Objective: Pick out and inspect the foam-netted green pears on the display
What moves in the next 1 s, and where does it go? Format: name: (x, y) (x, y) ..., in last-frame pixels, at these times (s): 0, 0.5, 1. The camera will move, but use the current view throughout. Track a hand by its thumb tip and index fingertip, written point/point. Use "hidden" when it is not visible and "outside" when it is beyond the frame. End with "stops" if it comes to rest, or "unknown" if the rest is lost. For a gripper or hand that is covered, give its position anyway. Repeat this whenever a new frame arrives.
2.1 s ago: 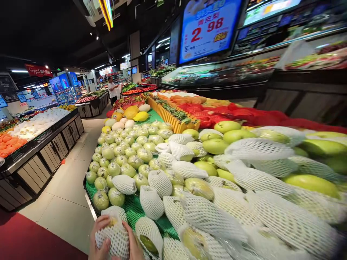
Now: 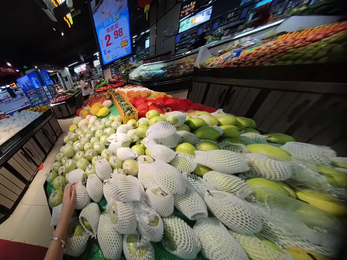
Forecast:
left hand: (74, 186)/(76, 184) (70, 188)/(73, 182) (92, 241)/(98, 218)

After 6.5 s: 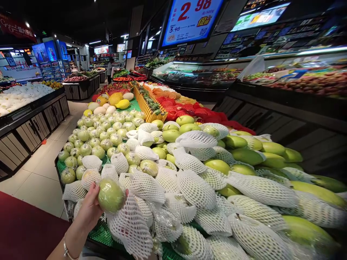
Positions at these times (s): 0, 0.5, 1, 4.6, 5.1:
round green pear: (111, 196) (106, 196) (103, 196) (106, 201) (100, 196)
white foam net sleeve: hidden hidden (112, 207) (112, 205) (104, 200)

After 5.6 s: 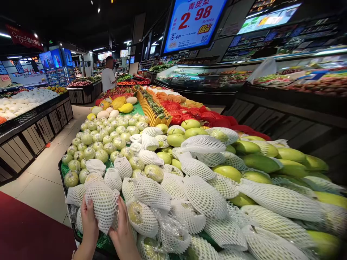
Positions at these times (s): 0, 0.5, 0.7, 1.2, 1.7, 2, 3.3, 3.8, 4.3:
round green pear: (101, 202) (93, 200) (104, 209) (103, 215) (103, 209) (102, 165) (109, 160) (112, 159) (112, 159)
white foam net sleeve: (102, 204) (95, 203) (104, 209) (104, 217) (104, 209) (102, 164) (109, 159) (112, 159) (112, 159)
left hand: (89, 194)/(89, 189) (77, 190)/(78, 189) (90, 202)/(78, 188) (103, 232)/(105, 197) (96, 203)/(101, 198) (97, 157)/(99, 156) (112, 152)/(109, 152) (111, 171)/(111, 166) (144, 229)/(151, 233)
right hand: (113, 222)/(112, 197) (122, 224)/(118, 194) (117, 221)/(111, 196) (123, 218)/(108, 205) (121, 205)/(105, 199) (117, 220)/(107, 200) unknown

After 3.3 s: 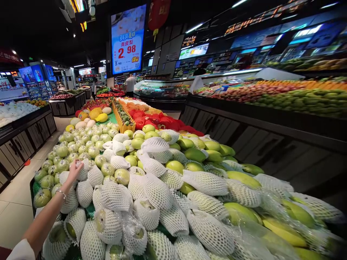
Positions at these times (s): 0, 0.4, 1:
left hand: (83, 161)/(81, 162) (74, 180)/(76, 175) (96, 231)/(103, 234)

